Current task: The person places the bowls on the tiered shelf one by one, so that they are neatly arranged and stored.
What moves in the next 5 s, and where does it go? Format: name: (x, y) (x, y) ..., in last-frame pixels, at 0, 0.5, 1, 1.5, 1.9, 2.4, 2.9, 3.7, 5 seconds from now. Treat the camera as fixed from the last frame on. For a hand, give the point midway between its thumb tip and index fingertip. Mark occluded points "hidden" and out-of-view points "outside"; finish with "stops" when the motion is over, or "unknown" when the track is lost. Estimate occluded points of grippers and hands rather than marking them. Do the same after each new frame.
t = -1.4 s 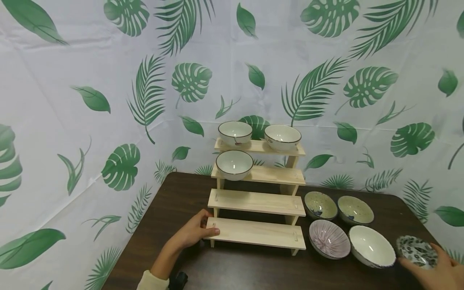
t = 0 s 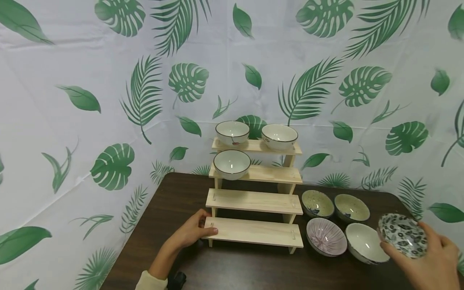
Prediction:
black-and-white floral bowl: (402, 236) (392, 236) (382, 233) (367, 230) (358, 228) (351, 229) (340, 227) (322, 217) (315, 200)
right hand: (408, 236) (397, 233) (385, 231) (370, 225) (360, 224) (353, 224) (341, 222) (321, 212) (315, 196)

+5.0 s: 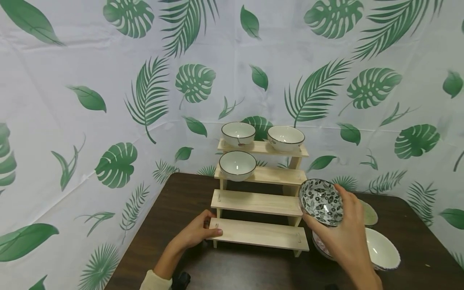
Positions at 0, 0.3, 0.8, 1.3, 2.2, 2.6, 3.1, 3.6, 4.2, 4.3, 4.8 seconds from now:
black-and-white floral bowl: (321, 203) (319, 199) (316, 194) (315, 189) (309, 180) (303, 176) (295, 172) (286, 171) stops
right hand: (321, 198) (320, 195) (318, 191) (317, 185) (311, 176) (303, 173) (296, 169) (287, 169) stops

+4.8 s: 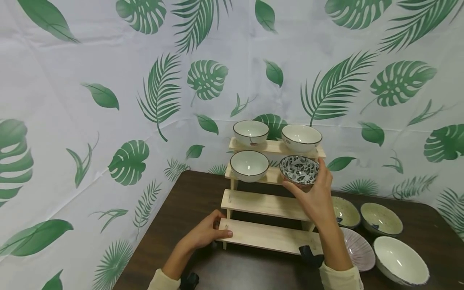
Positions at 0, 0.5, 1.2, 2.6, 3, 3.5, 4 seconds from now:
right hand: (305, 170) (321, 172) (332, 180) (349, 209) (356, 217) (366, 224) (383, 228)

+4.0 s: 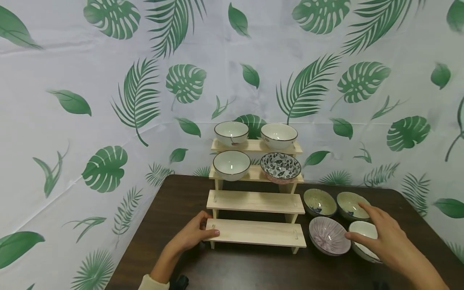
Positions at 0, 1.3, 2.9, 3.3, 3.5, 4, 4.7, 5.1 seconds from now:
white bowl with scalloped dark rim: (366, 242) (366, 242) hidden (372, 240) (376, 233) (374, 228) (359, 225) (348, 227)
right hand: (355, 213) (367, 227) unknown

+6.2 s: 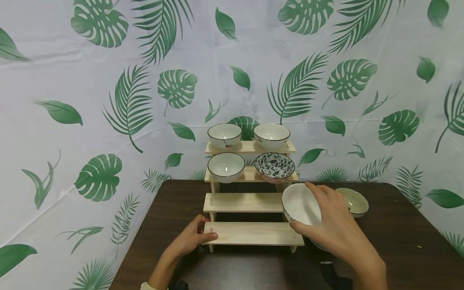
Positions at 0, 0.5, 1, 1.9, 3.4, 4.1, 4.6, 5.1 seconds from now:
white bowl with scalloped dark rim: (302, 206) (294, 204) (282, 202) (255, 204) (232, 203) (227, 202) stops
right hand: (299, 201) (290, 198) (279, 198) (252, 201) (230, 202) (227, 201) stops

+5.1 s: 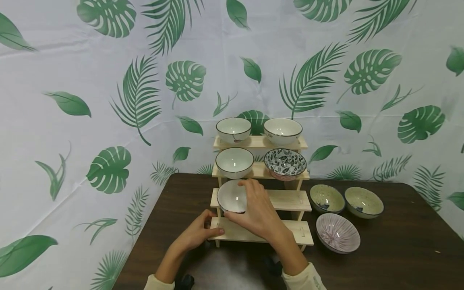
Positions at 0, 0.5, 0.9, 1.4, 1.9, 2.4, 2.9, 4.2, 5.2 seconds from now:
right hand: (234, 199) (232, 197) (231, 197) (231, 199) (235, 197) (242, 198) (251, 196) (285, 203) (309, 204)

